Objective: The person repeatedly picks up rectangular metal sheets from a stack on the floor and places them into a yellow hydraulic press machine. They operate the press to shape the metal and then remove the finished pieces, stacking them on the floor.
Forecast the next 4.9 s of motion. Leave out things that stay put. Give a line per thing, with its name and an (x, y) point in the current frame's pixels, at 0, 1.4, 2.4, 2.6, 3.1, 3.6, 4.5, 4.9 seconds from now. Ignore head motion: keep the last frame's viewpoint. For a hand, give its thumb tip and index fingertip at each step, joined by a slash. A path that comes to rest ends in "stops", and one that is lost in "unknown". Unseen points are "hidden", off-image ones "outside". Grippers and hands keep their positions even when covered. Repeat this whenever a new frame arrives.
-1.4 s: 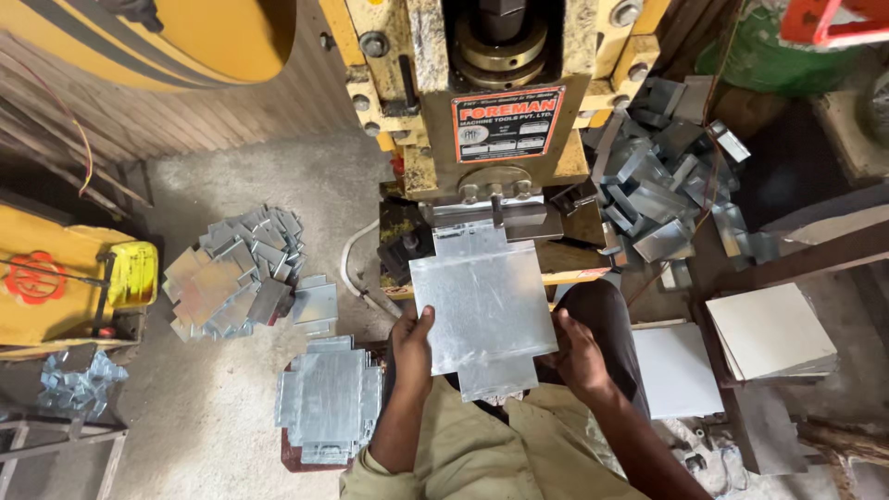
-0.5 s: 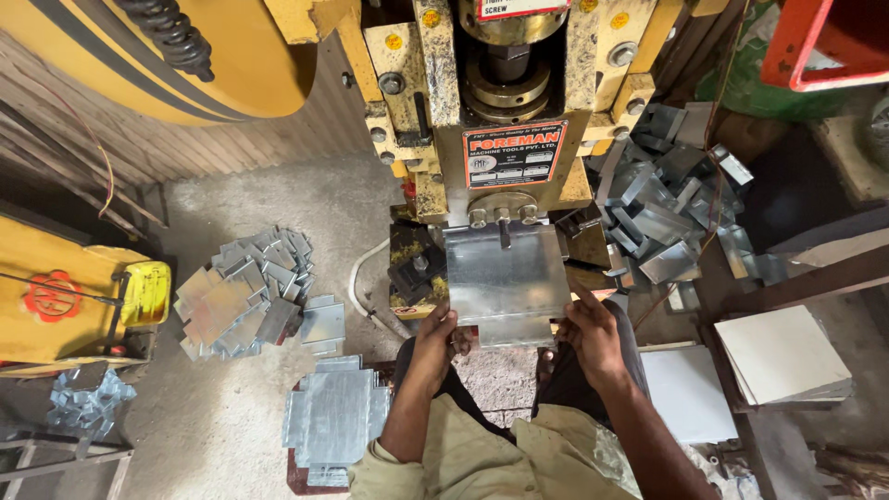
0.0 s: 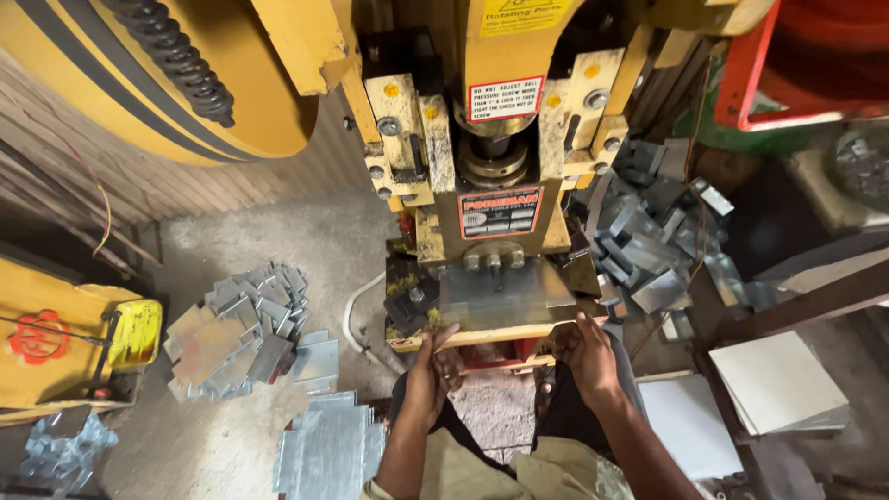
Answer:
notched galvanized metal sheet: (497, 296) (516, 315) (501, 301) (502, 302) (504, 293) (507, 301) (496, 296) (493, 288)
left hand: (424, 333)/(458, 330) (489, 371)/(501, 343) (447, 339)/(460, 333) (439, 335)/(462, 339) (440, 331)/(483, 339) (477, 342)/(474, 332) (491, 377)/(500, 375) (505, 314)/(519, 331)
right hand: (582, 313)/(562, 314) (602, 383)/(583, 370) (579, 319)/(559, 317) (580, 316)/(556, 316) (567, 286)/(555, 287) (526, 344)/(509, 351) (511, 337)/(507, 341) (532, 330)/(519, 334)

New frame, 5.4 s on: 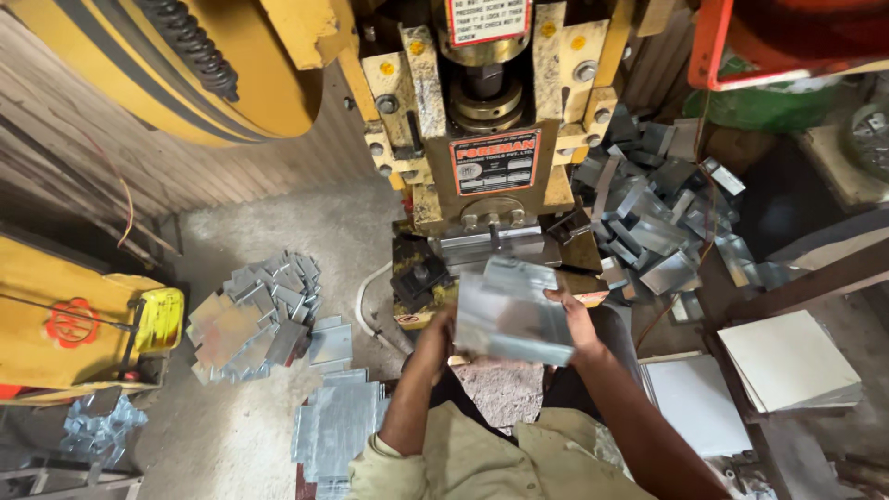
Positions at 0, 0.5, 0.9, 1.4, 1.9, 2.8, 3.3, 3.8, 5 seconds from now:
notched galvanized metal sheet: (513, 314) (495, 271) (486, 265) (492, 275) (513, 332) hidden hidden hidden hidden
notched galvanized metal sheet: (342, 425) (342, 425) (342, 425) (342, 425) (342, 425) (342, 425) (313, 444) (290, 436) (488, 285)
left hand: (450, 310)/(475, 316) (465, 310)/(445, 284) (457, 304)/(436, 279) (470, 306)/(442, 274) (475, 404)/(459, 355) (388, 440)/(386, 412) (363, 454)/(346, 449) (295, 470)/(298, 476) (447, 329)/(454, 322)
right hand: (559, 285)/(540, 280) (513, 303)/(545, 269) (509, 293)/(532, 261) (510, 287)/(533, 258) (581, 341)/(566, 335) (580, 327)/(554, 332) (543, 331)/(526, 340) (513, 360)/(504, 366) (546, 314)/(553, 291)

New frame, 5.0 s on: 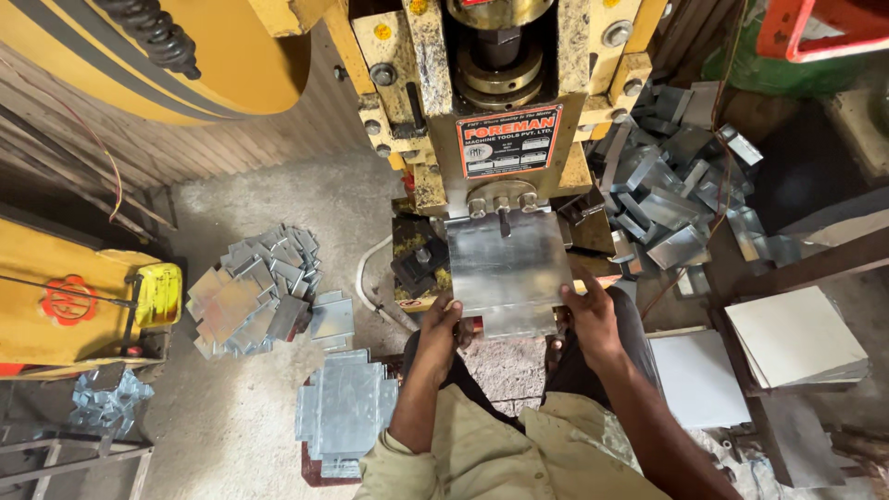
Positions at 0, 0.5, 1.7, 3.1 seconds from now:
notched galvanized metal sheet: (508, 264) (511, 245) (513, 264) (506, 256)
left hand: (458, 302)/(466, 294) (434, 287)/(469, 286) (467, 311)/(462, 295) (481, 297)/(476, 281)
right hand: (562, 289)/(570, 265) (600, 254)/(572, 249) (580, 301)/(565, 293) (534, 302)/(525, 299)

